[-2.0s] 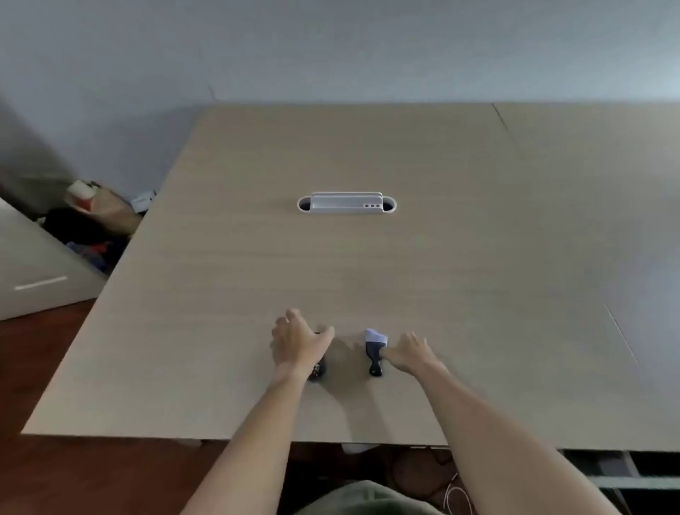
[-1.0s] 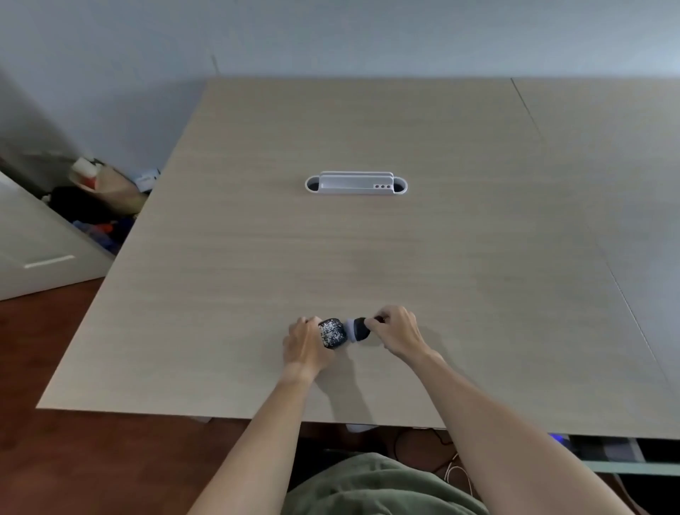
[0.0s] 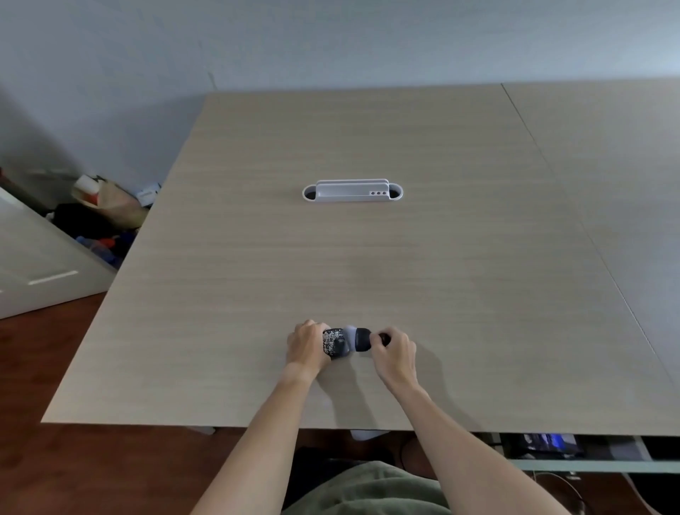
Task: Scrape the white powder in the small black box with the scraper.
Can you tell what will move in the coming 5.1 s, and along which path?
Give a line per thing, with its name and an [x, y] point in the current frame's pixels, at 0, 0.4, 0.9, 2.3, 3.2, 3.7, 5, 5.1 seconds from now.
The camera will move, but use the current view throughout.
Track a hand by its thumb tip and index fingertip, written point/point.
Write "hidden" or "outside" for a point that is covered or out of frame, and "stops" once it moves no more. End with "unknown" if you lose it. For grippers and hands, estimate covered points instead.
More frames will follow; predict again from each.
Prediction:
black computer mouse: [334, 343] [331, 343] [324, 344] [320, 347] [320, 345] stops
small black brush with pale bristles: [364, 340] [361, 336] [354, 339] [350, 344] [353, 341] [350, 339] [358, 335] [350, 335]
left hand: [325, 354]/[330, 333] [326, 367]/[329, 336] [323, 369]/[320, 351] [317, 365]/[319, 349] [319, 366]/[318, 348] [319, 360]/[310, 351] [317, 361]/[306, 351] [317, 361]/[305, 353]
right hand: [377, 337]/[372, 344] [374, 333]/[371, 344] [365, 333]/[363, 341] [361, 338]/[362, 345] [365, 338]/[365, 346] [358, 337]/[360, 342] [366, 332]/[367, 339] [361, 330]/[362, 338]

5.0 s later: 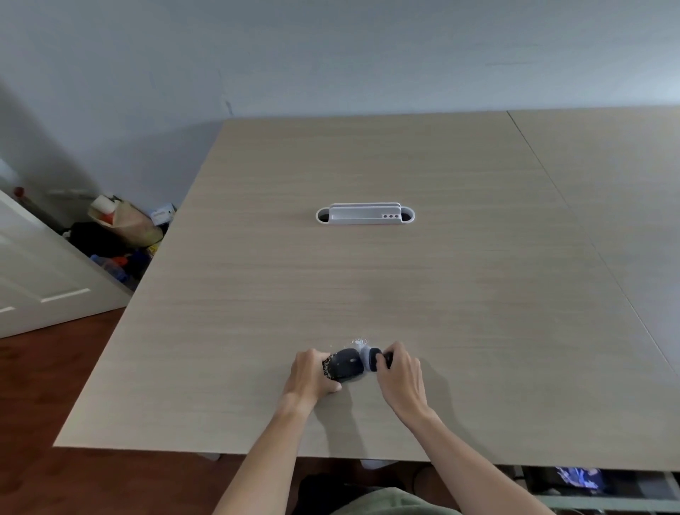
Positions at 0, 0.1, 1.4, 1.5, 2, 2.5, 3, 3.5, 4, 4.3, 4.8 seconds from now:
small black brush with pale bristles: [375, 360] [367, 359] [355, 343] [344, 356] [375, 361] [388, 352] [394, 357] [386, 359] [359, 372] [360, 381] [369, 371]
left hand: [333, 386]/[322, 376] [333, 386]/[321, 377] [336, 386]/[327, 378] [336, 386]/[330, 377] [334, 387]/[320, 377] [346, 386]/[332, 377] [339, 353]/[324, 347] [330, 374]/[340, 353] [346, 385]/[334, 372] [351, 382]/[333, 370] [351, 388]/[333, 371]
right hand: [383, 356]/[384, 364] [378, 355]/[379, 363] [361, 339]/[363, 348] [356, 347]/[361, 358] [385, 359]/[386, 366] [397, 351]/[397, 360] [402, 356]/[402, 365] [395, 357]/[397, 366] [370, 366]/[373, 372] [368, 379]/[373, 383] [381, 373]/[382, 374]

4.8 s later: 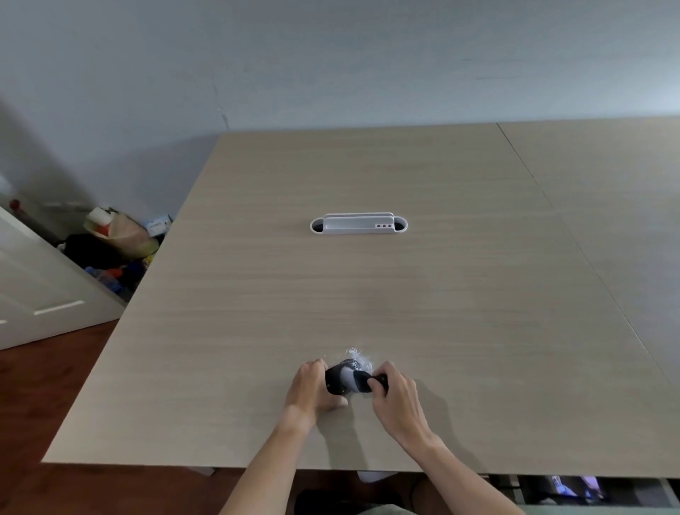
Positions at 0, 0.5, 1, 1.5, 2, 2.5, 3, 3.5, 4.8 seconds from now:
small black brush with pale bristles: [362, 381] [365, 375] [360, 351] [353, 367] [369, 359] [351, 390] [357, 352] [354, 378] [371, 360]
left hand: [344, 399]/[327, 381] [341, 401]/[323, 384] [335, 398]/[323, 380] [329, 398]/[329, 383] [332, 406]/[334, 383] [330, 400]/[325, 385] [332, 399]/[332, 373] [331, 403]/[328, 383] [334, 406]/[329, 370]
right hand: [374, 383]/[375, 384] [377, 367]/[380, 375] [371, 344]/[375, 353] [368, 359]/[376, 368] [382, 356]/[388, 357] [361, 386]/[367, 392] [365, 346]/[372, 353] [362, 370]/[366, 376] [379, 354]/[384, 361]

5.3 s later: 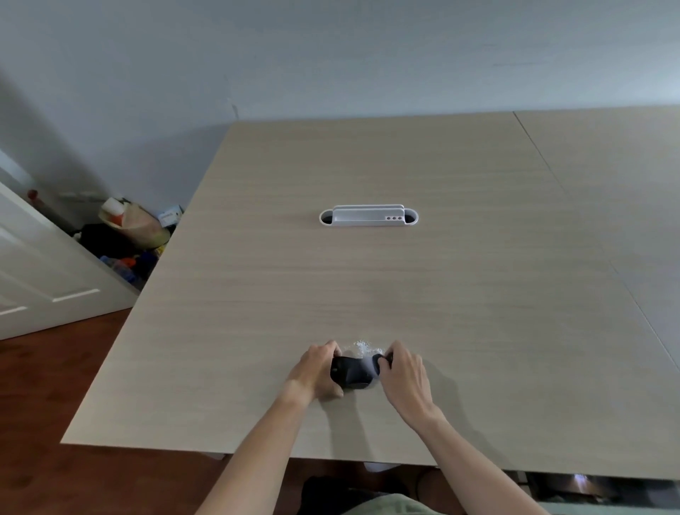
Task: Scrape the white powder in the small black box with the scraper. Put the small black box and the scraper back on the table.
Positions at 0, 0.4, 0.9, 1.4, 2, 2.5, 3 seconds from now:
small black brush with pale bristles: [378, 363] [361, 354] [388, 369] [396, 366] [399, 374] stops
left hand: [340, 394]/[338, 364] [342, 396]/[337, 361] [343, 384]/[340, 363] [338, 378]/[344, 363] [330, 364]/[361, 360] [335, 369]/[364, 364] [304, 372]/[323, 341]
right hand: [386, 359]/[389, 365] [368, 349]/[374, 358] [394, 363]/[400, 371] [402, 367]/[404, 372] [412, 377]/[407, 381] [401, 430]/[404, 410] [399, 395]/[410, 395]

